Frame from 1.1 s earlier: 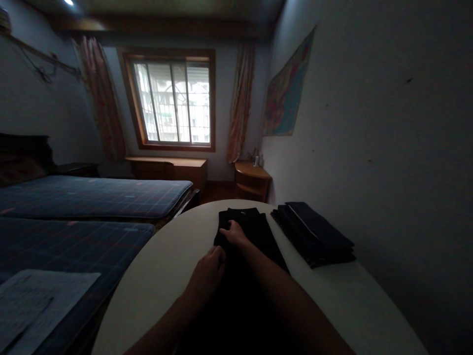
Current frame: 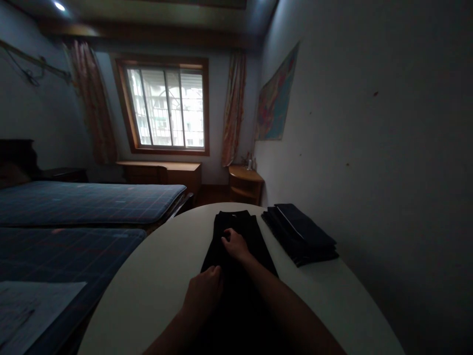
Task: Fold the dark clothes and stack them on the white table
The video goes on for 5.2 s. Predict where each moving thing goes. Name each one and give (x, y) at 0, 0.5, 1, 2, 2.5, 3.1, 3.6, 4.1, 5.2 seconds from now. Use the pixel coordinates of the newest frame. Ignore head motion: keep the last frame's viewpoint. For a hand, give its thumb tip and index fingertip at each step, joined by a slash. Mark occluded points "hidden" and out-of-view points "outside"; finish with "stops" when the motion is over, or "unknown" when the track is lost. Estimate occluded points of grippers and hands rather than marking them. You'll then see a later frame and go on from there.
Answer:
black shirt: (236, 278) (234, 273) (238, 277) (241, 278) (241, 280) (235, 263) (236, 270) (238, 277) (240, 283)
left hand: (218, 280)/(220, 280) (221, 293)/(226, 283) (229, 293)/(232, 284) (237, 298)/(238, 274) (245, 313)/(243, 277) (221, 300)/(220, 284) (200, 322)/(196, 320) outside/(227, 316) (224, 311)/(237, 314)
right hand: (223, 238)/(224, 232) (225, 231)/(223, 222) (227, 237)/(225, 224) (234, 250)/(228, 236) (227, 254)/(227, 242) (229, 229)/(230, 223) (230, 256)/(227, 249) (246, 290)/(234, 280) (247, 295)/(236, 290)

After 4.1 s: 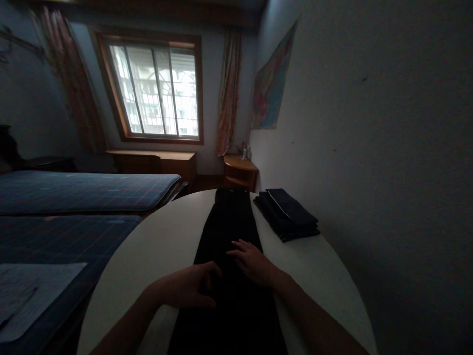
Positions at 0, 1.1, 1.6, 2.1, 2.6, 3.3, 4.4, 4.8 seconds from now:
left hand: (211, 308)/(220, 280) (218, 277)/(228, 278) (228, 286)/(233, 291) (229, 318)/(241, 312) outside/(251, 354) (262, 352)/(256, 349) (222, 259)/(231, 261) (228, 256)/(232, 257)
right hand: (237, 261)/(227, 254) (238, 265)/(229, 262) (240, 261)/(230, 254) (251, 248)/(252, 244) (259, 249)/(264, 252) (260, 247)/(264, 250) (240, 256)/(235, 246) (239, 257)/(235, 246)

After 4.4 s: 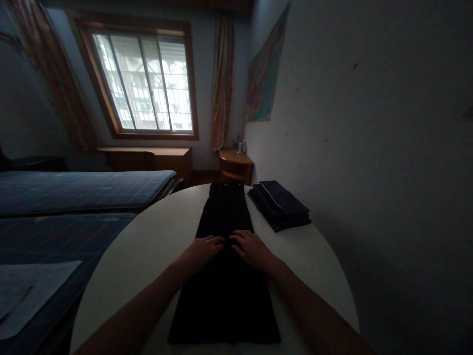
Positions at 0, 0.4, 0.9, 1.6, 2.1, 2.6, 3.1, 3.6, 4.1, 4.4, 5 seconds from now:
black shirt: (225, 248) (226, 247) (226, 248) (229, 267) (230, 258) (228, 251) (227, 242) stops
left hand: (215, 251)/(225, 252) (221, 247)/(226, 248) (226, 271)/(230, 242) (255, 354)/(244, 300) (238, 319)/(242, 292) (239, 301)/(241, 273) (218, 249)/(216, 229) stops
right hand: (233, 247)/(229, 238) (232, 248)/(229, 237) (227, 253)/(224, 237) (242, 316)/(233, 284) (226, 234)/(228, 233) (226, 229)/(227, 226) (211, 203)/(211, 201) (202, 196)/(205, 196) (209, 198)/(206, 194) (215, 198)/(211, 195) (201, 212)/(202, 206)

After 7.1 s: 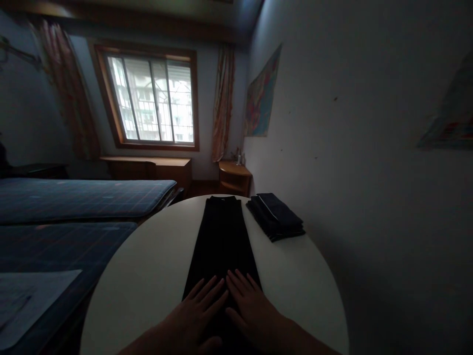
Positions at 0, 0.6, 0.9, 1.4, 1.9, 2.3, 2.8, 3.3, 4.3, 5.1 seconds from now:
black shirt: (223, 256) (222, 267) (223, 268) (223, 267) (223, 267) (223, 267) (220, 277) (222, 254) (221, 244) (222, 286)
left hand: (219, 344)/(231, 292) outside outside outside outside/(195, 354) outside/(204, 332) outside/(204, 351) (199, 243)/(203, 245) (205, 268)/(212, 254) outside
right hand: (224, 312)/(224, 279) outside/(236, 348) outside/(234, 347) outside outside/(228, 321) outside/(246, 317) outside (246, 238)/(240, 242) (233, 260)/(230, 249) outside

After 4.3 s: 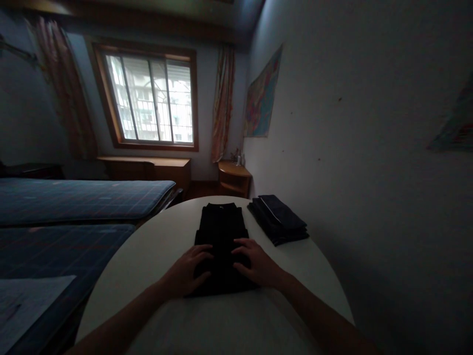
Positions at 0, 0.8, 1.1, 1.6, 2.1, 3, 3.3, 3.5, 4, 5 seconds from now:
black shirt: (222, 248) (225, 296) (226, 314) (226, 303) (226, 297) (227, 284) (227, 271) (225, 270) (226, 272) (225, 277)
left hand: (207, 274)/(214, 260) outside outside (211, 311)/(217, 288) (212, 309)/(226, 298) (209, 253)/(216, 246) (210, 223)/(218, 220) (210, 223)/(217, 221) (207, 226)/(209, 219) (211, 254)/(212, 240)
right hand: (236, 266)/(233, 254) outside outside (238, 308)/(239, 288) (235, 309)/(243, 291) (236, 251)/(233, 251) (231, 222)/(230, 223) (230, 221)/(229, 221) (232, 221)/(230, 218) (228, 259)/(229, 245)

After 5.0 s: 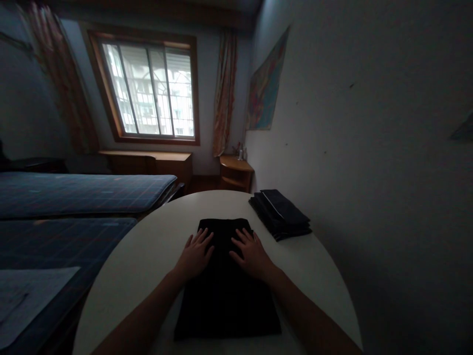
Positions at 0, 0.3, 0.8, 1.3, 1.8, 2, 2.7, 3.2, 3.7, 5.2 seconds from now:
black shirt: (225, 271) (226, 271) (224, 272) (225, 273) (227, 285) (228, 285) (228, 281) (229, 278) (231, 297) (230, 309)
left hand: (212, 248)/(213, 234) (207, 247)/(213, 237) (218, 261)/(222, 244) (215, 299)/(226, 270) (216, 311)/(228, 286) (213, 255)/(220, 239) (211, 242)/(211, 236) (211, 226)/(211, 221) (205, 264)/(208, 256) (227, 285)/(227, 261)
right hand: (229, 254)/(230, 239) outside/(174, 320) (224, 316)/(219, 274) outside/(225, 288) outside/(226, 313) (238, 265)/(232, 249) (241, 241)/(242, 237) (244, 225)/(243, 217) (259, 262)/(253, 248) (238, 301)/(236, 298)

